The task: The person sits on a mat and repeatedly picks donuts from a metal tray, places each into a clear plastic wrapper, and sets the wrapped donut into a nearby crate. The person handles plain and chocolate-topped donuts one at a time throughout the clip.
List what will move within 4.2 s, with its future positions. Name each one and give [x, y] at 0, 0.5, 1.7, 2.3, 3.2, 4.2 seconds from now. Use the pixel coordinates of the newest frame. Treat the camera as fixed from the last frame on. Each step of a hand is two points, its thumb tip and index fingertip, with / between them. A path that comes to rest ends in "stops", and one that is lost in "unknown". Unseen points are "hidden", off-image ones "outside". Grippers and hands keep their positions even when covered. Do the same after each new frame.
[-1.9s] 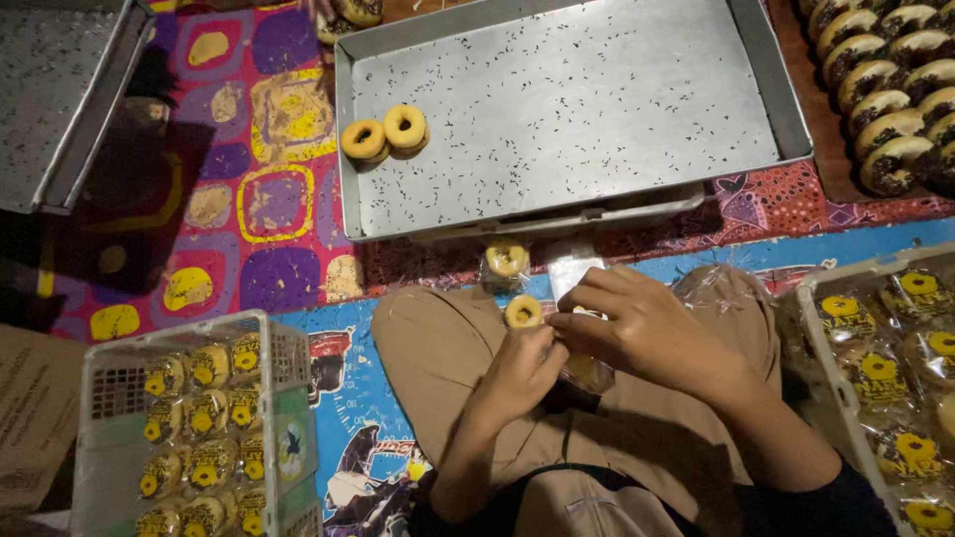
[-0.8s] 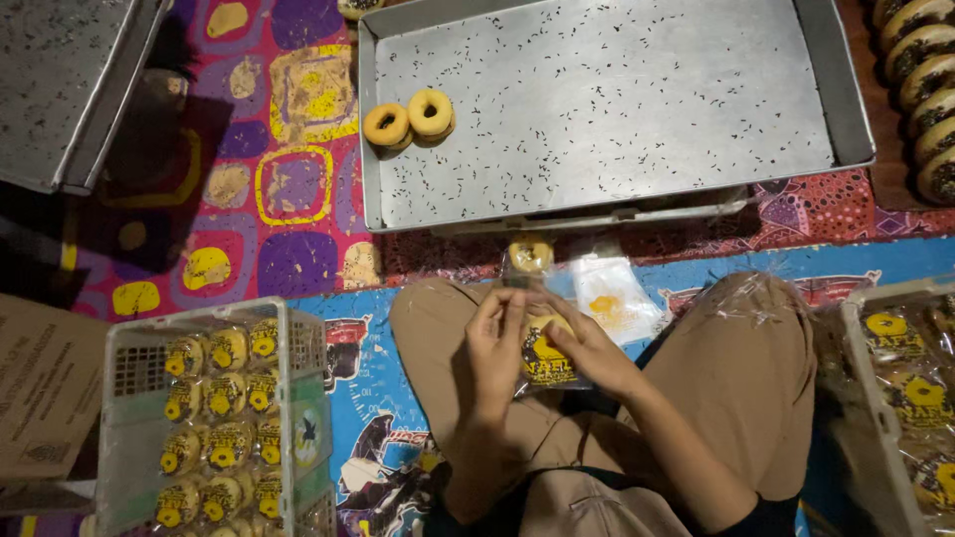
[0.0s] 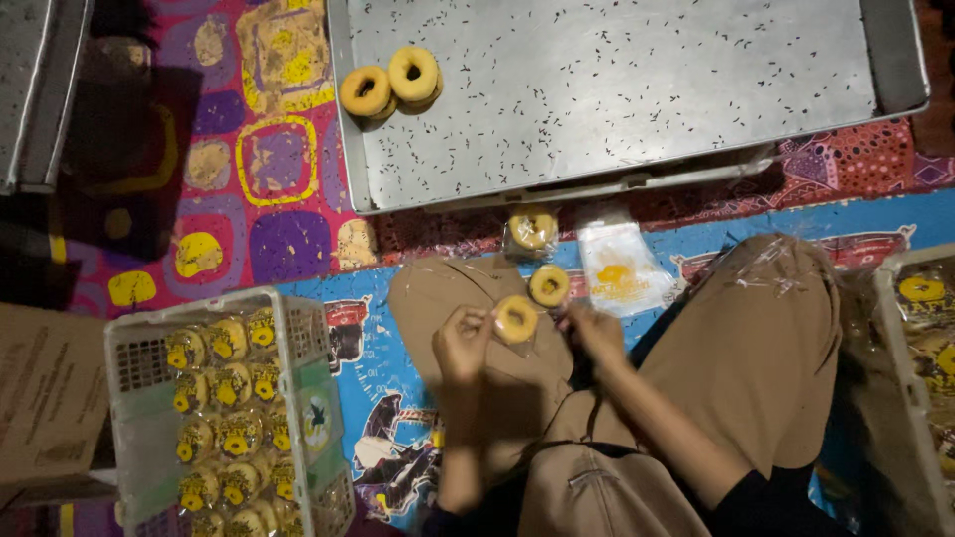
donut in clear printed wrapper: [516, 319] [557, 285] [550, 280] stops
chocolate sprinkle donut: [413, 72] [413, 72] [391, 55] [490, 247] [609, 378] [556, 276]
clear wrapper with yellow logo: hidden [612, 276] [362, 249] [426, 218] [606, 378] [553, 275]
left hand: [493, 318]/[487, 316] [572, 310]/[571, 275] [328, 254]/[337, 238] [379, 224]/[401, 190] [578, 315]/[593, 302] [518, 311]/[497, 266]
right hand: [567, 303]/[564, 318] [605, 267]/[603, 264] [389, 89]/[398, 32] [507, 271]/[521, 220] [587, 317]/[590, 301] [557, 309]/[586, 241]

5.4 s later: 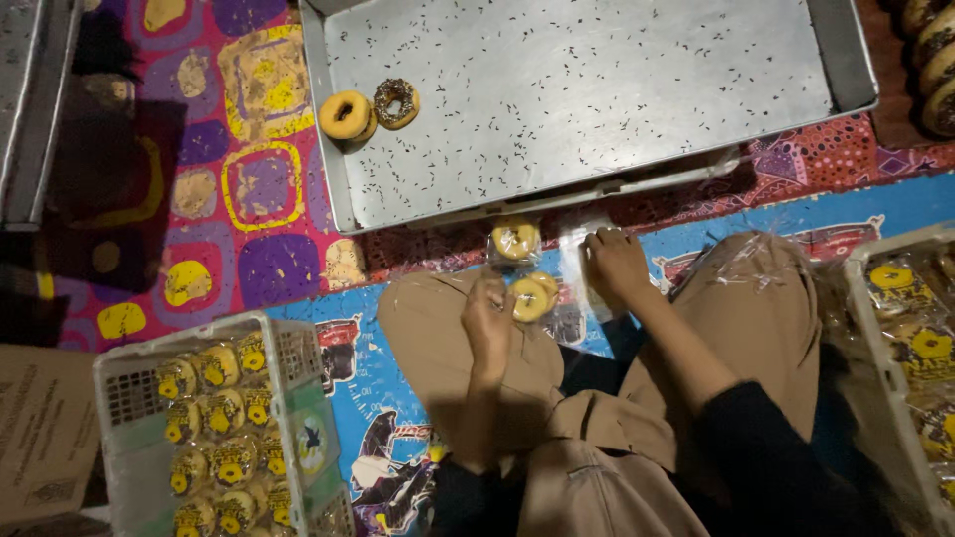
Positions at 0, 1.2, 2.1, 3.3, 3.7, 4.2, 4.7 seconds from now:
chocolate sprinkle donut: [395, 103] [395, 103] [485, 266] [565, 355] [520, 350] [528, 310] [501, 330]
clear wrapper with yellow logo: [597, 272] [302, 299] [449, 259] [561, 356] [519, 347] [525, 304] [500, 321]
left hand: [509, 295]/[495, 286] [260, 309]/[259, 290] [396, 261]/[396, 229] [544, 354]/[549, 354] [491, 335]/[512, 315] [469, 321]/[436, 280] [455, 305]/[462, 305]
right hand: [590, 262]/[591, 252] [410, 137]/[407, 87] [464, 293]/[466, 242] [555, 367]/[535, 347] [630, 256]/[633, 232] [509, 330]/[514, 271] [519, 282]/[516, 290]

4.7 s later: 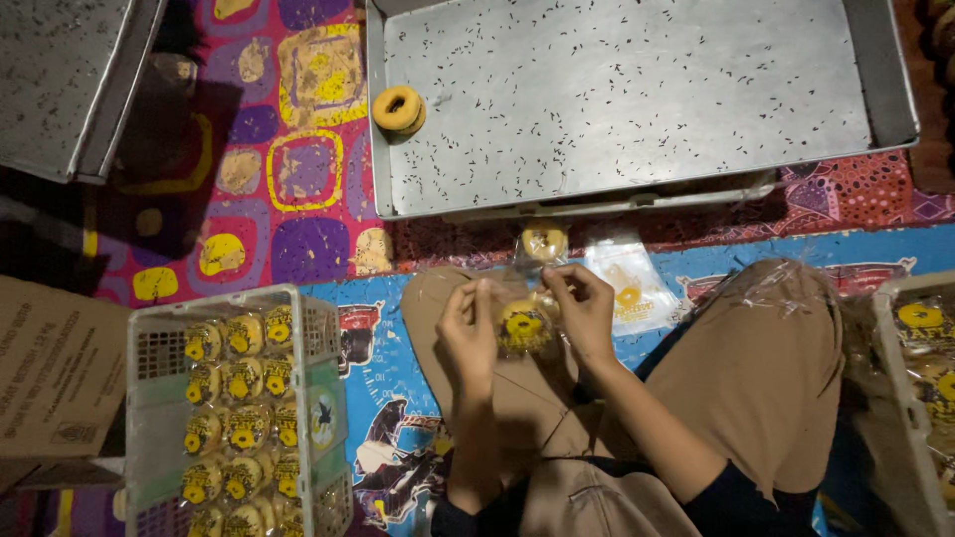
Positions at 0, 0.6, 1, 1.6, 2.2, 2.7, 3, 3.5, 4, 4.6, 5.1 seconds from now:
chocolate sprinkle donut: [524, 325] [544, 307] [545, 296] stops
chocolate sprinkle donut: [397, 107] [397, 107] [397, 107] [397, 107] [410, 133] [451, 259] [539, 289] [599, 382] [514, 314] [527, 352] [474, 368]
clear wrapper with yellow logo: [524, 316] [540, 309] [542, 297] stops
clear wrapper with yellow logo: hidden [617, 285] [617, 285] [417, 238] [371, 268] [438, 253] [538, 283] [598, 378] [514, 313] [526, 343] [474, 369]
left hand: [485, 294]/[491, 295] [523, 307]/[511, 301] [550, 288]/[537, 267] [434, 238]/[406, 220] [329, 263]/[349, 229] [413, 257]/[421, 221] [495, 275]/[500, 250] [582, 351]/[587, 351] [473, 315]/[467, 275] [494, 304]/[501, 307] [446, 377]/[422, 375]
right hand: [549, 278]/[545, 286] [612, 274]/[617, 268] [617, 282]/[622, 282] [464, 300]/[428, 273] [398, 147]/[407, 103] [481, 293]/[468, 233] [547, 323]/[532, 309] [609, 356]/[581, 331] [740, 270]/[756, 191] [536, 310]/[532, 295] [524, 366]/[523, 378]

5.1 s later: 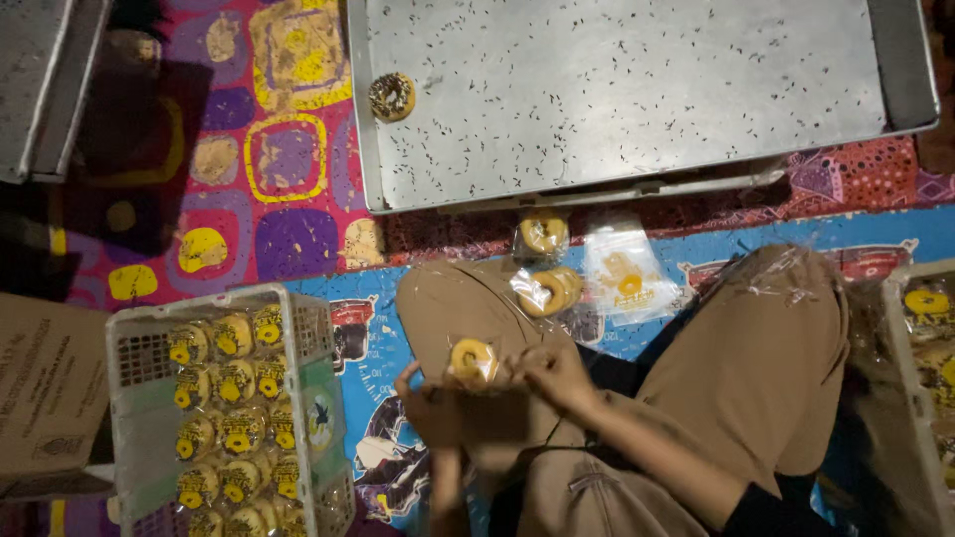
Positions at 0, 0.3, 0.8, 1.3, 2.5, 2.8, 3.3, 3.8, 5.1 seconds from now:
chocolate sprinkle donut: [473, 361] [515, 310] [511, 302] stops
chocolate sprinkle donut: [391, 97] [391, 97] [391, 97] [391, 97] [399, 251] [502, 296] [578, 379] [549, 358] [470, 363]
clear wrapper with yellow logo: [473, 362] [512, 311] [510, 302] stops
clear wrapper with yellow logo: hidden [612, 278] [608, 287] [537, 275] [362, 245] [491, 291] [577, 390] [552, 364] [469, 365]
left hand: [446, 372]/[422, 369] [494, 322]/[474, 304] [588, 284]/[563, 255] [539, 249]/[553, 236] [361, 251]/[350, 219] [452, 268]/[440, 244] [561, 356]/[576, 345] [537, 359]/[546, 341] [447, 382]/[444, 383]
right hand: [524, 359]/[523, 371] [619, 272]/[616, 250] [630, 292]/[622, 292] [589, 317]/[569, 277] [431, 281]/[421, 242] [514, 325]/[499, 312] [574, 364]/[556, 348] [701, 278]/[683, 256] [496, 369]/[505, 377]

